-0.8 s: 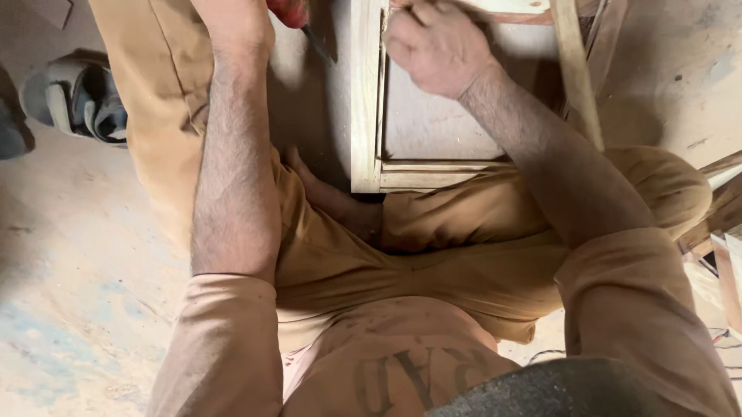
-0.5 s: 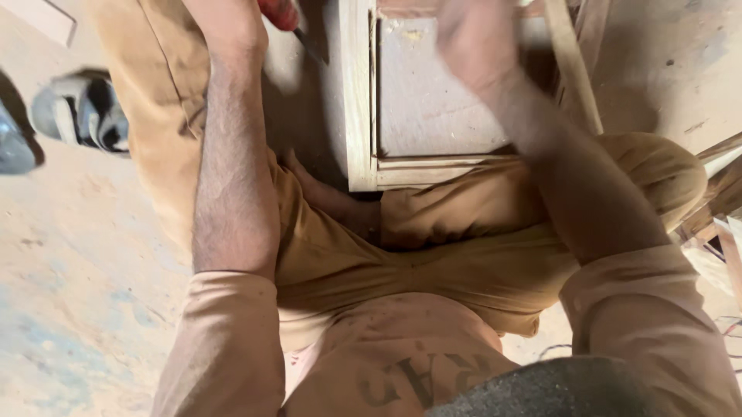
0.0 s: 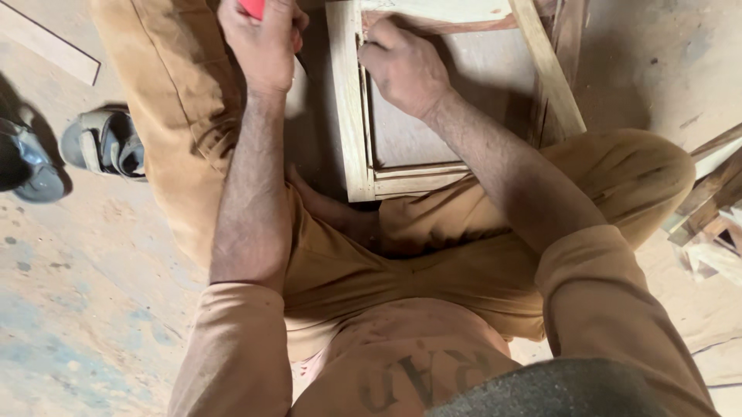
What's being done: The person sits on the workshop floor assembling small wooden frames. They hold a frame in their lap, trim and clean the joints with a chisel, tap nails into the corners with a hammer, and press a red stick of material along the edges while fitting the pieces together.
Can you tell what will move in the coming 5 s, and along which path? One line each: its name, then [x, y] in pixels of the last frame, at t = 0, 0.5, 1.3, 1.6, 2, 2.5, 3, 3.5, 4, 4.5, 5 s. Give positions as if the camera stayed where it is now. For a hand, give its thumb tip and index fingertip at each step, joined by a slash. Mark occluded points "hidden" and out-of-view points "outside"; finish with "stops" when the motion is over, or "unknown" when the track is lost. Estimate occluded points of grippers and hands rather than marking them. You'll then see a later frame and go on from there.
red-handled chisel: [276, 25] [291, 11] outside [406, 8] [335, 1] [282, 18] [295, 22] [317, 24] [385, 125] [376, 128] [380, 119]
wooden-handled hammer: [540, 49] [516, 27] [602, 84] [575, 64] [542, 40] [483, 56] stops
left hand: outside/[278, 11] outside [421, 26]/outside [425, 39]/outside [359, 12]/outside outside outside [347, 24]/[339, 10] [336, 87]/[331, 61] [340, 64]/[322, 44] [343, 65]/[325, 44]
right hand: [373, 63]/[369, 59] [488, 31]/[507, 21] [593, 97]/[599, 79] unknown

